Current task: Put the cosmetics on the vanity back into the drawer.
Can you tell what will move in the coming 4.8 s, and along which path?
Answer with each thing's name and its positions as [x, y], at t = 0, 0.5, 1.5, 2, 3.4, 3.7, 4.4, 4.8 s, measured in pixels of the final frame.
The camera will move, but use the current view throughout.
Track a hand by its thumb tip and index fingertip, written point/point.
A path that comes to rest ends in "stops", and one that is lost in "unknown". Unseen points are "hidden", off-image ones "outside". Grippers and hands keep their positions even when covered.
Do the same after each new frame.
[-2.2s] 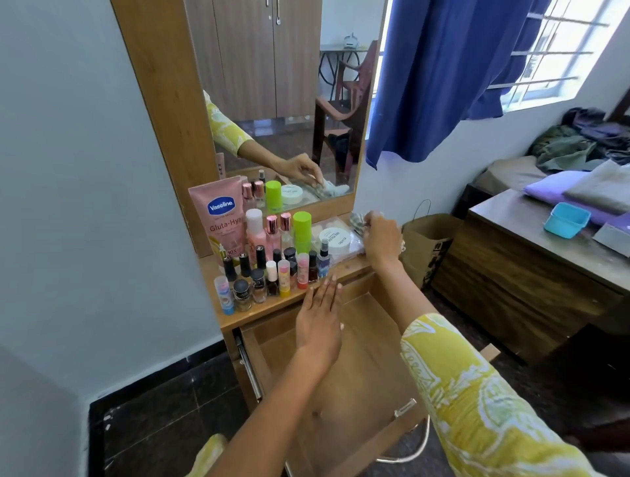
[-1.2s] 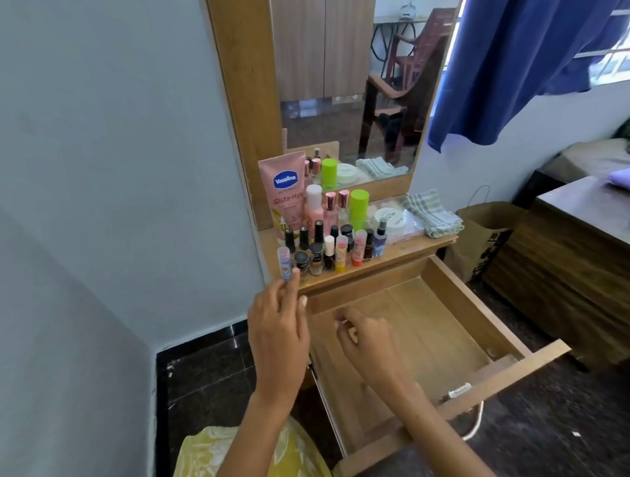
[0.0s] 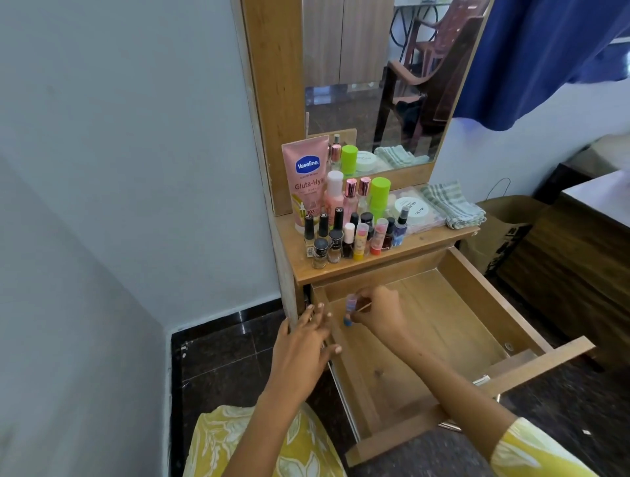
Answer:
blue lip balm with lilac cap: [349, 309] [335, 301] stops
yellow lip balm with pink cap: [360, 241] [360, 241] [363, 254] [349, 301] [344, 301] stops
red lip balm with pink cap: [378, 236] [378, 236] [378, 236] [378, 236] [362, 293] [354, 301] stops
small nude nail polish with black cap: [354, 222] [354, 222] [354, 222] [354, 222] [354, 222] [354, 222] [354, 222] [379, 270]
right hand: [348, 313]/[352, 305] [336, 309]/[336, 307] [362, 250]/[372, 249] [349, 303]/[347, 295] [361, 294]/[363, 287] [355, 300]/[355, 290] [369, 251]/[374, 223] [373, 274]/[382, 271]

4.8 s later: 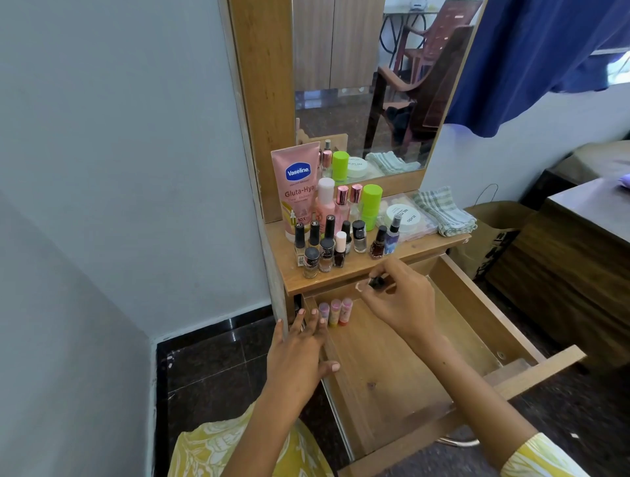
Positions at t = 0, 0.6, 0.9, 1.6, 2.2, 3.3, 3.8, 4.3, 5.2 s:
small nude nail polish with black cap: [371, 284] [357, 307] [356, 306] [353, 305] [356, 305] [365, 305] [358, 307] stops
right hand: [365, 284]/[374, 281] [361, 311]/[352, 296] [361, 313]/[354, 297] [356, 319]/[355, 308] [358, 314]/[353, 305] [362, 311]/[362, 302] [358, 316]/[358, 303] [364, 321]/[361, 303] [392, 250]/[408, 218]

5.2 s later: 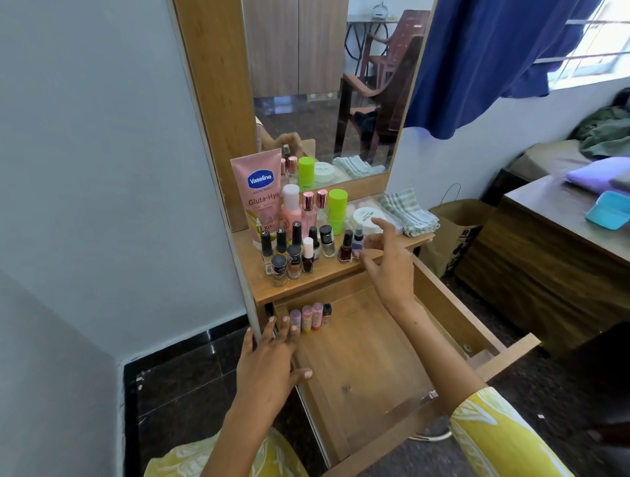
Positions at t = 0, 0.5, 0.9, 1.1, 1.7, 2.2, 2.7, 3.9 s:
small blue spray bottle: [357, 244] [343, 309] [334, 308] stops
dark red nail polish with black cap: [345, 248] [345, 248] [345, 248] [345, 248] [340, 255] [313, 338] [305, 338] [305, 338]
dark glitter nail polish with wide cap: [279, 269] [279, 269] [279, 269] [279, 269] [279, 269] [279, 269] [279, 269] [320, 334]
left hand: [310, 359]/[298, 312] [311, 361]/[296, 314] [310, 360]/[297, 314] [310, 360]/[297, 314] [313, 365]/[302, 322] [313, 369]/[300, 325] stops
right hand: [359, 253]/[373, 221] [343, 317]/[344, 306] [340, 316]/[338, 303] [359, 308]/[346, 298] [331, 260]/[342, 254] [308, 347]/[308, 336] [321, 326]/[317, 324] [320, 339]/[314, 330]

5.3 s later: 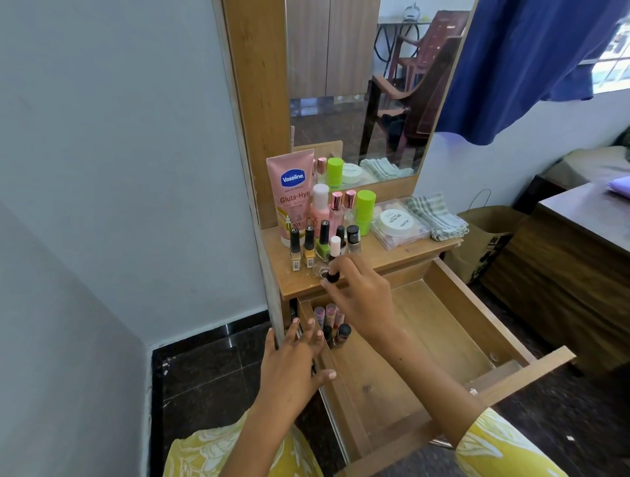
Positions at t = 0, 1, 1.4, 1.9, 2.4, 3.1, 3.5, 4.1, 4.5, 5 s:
copper glitter nail polish with wide cap: [328, 274] [356, 331] stops
dark nail polish with white cap: [335, 249] [335, 249] [335, 249] [368, 292] [371, 326] hidden hidden hidden [371, 319] [371, 319]
pale gold nail polish with tall black cap: [295, 250] [295, 250] [295, 250] [295, 250] [295, 250] [296, 246] [296, 253] [336, 336] [348, 343] [336, 351]
left hand: [335, 363]/[323, 319] [337, 364]/[325, 324] [336, 363]/[324, 320] [336, 363]/[324, 319] [337, 362]/[326, 318] [295, 260]/[287, 229] [302, 258]/[300, 243] [331, 329]/[330, 298] [335, 358]/[324, 320] [334, 357]/[324, 319]
right hand: [326, 279]/[334, 273] [360, 332]/[356, 318] [335, 275]/[337, 235] [366, 286]/[374, 281] [372, 324]/[369, 317] [341, 327]/[338, 327] [341, 323]/[340, 315] [343, 334]/[347, 323] [341, 351]/[345, 342] [341, 357]/[333, 344]

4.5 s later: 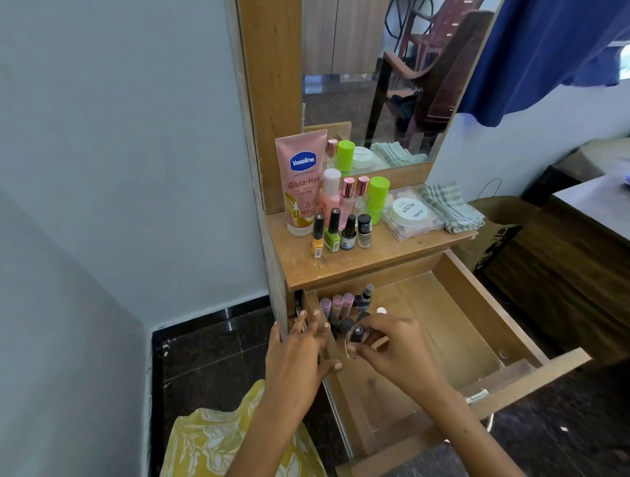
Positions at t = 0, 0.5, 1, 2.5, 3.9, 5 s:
pale gold nail polish with tall black cap: [355, 338] [342, 345] [343, 350] stops
orange nail polish with tall black cap: [318, 237] [318, 237] [318, 237] [355, 347] stops
green nail polish with tall black cap: [333, 230] [333, 230] [333, 230] [333, 230] [386, 332] [370, 345]
right hand: [348, 347]/[352, 338] [346, 351]/[338, 337] [340, 267]/[342, 235] [358, 348]/[356, 328] [382, 323]/[385, 315] [343, 244]/[352, 214]

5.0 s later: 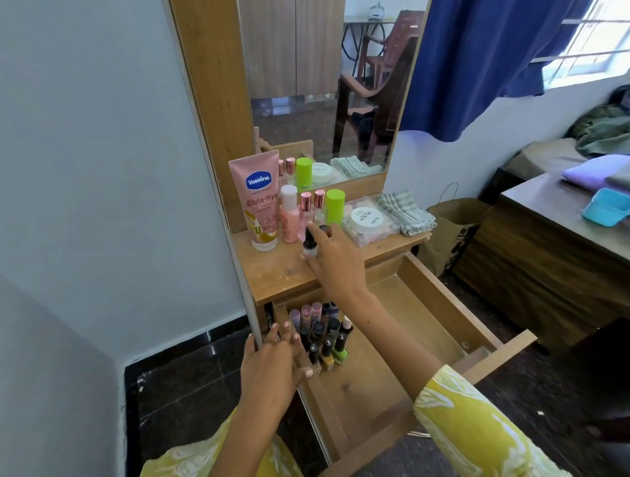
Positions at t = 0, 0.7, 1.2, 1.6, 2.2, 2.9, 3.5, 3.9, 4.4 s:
clear nail polish with white label and black cap: [310, 243] [363, 331] [352, 347] stops
silver nail polish with wide black cap: [325, 231] [325, 231] [325, 231] [325, 231] [359, 292] [367, 339] [362, 340] stops
left hand: [311, 359]/[299, 318] [313, 359]/[302, 324] [313, 360]/[303, 330] [312, 359]/[301, 323] stops
right hand: [306, 254]/[311, 225] [362, 331]/[363, 321] [359, 345]/[354, 328] [331, 267]/[327, 229] [354, 294]/[361, 275] [369, 343]/[362, 329] [368, 344]/[360, 333] [364, 348]/[359, 336] [369, 352]/[361, 335]

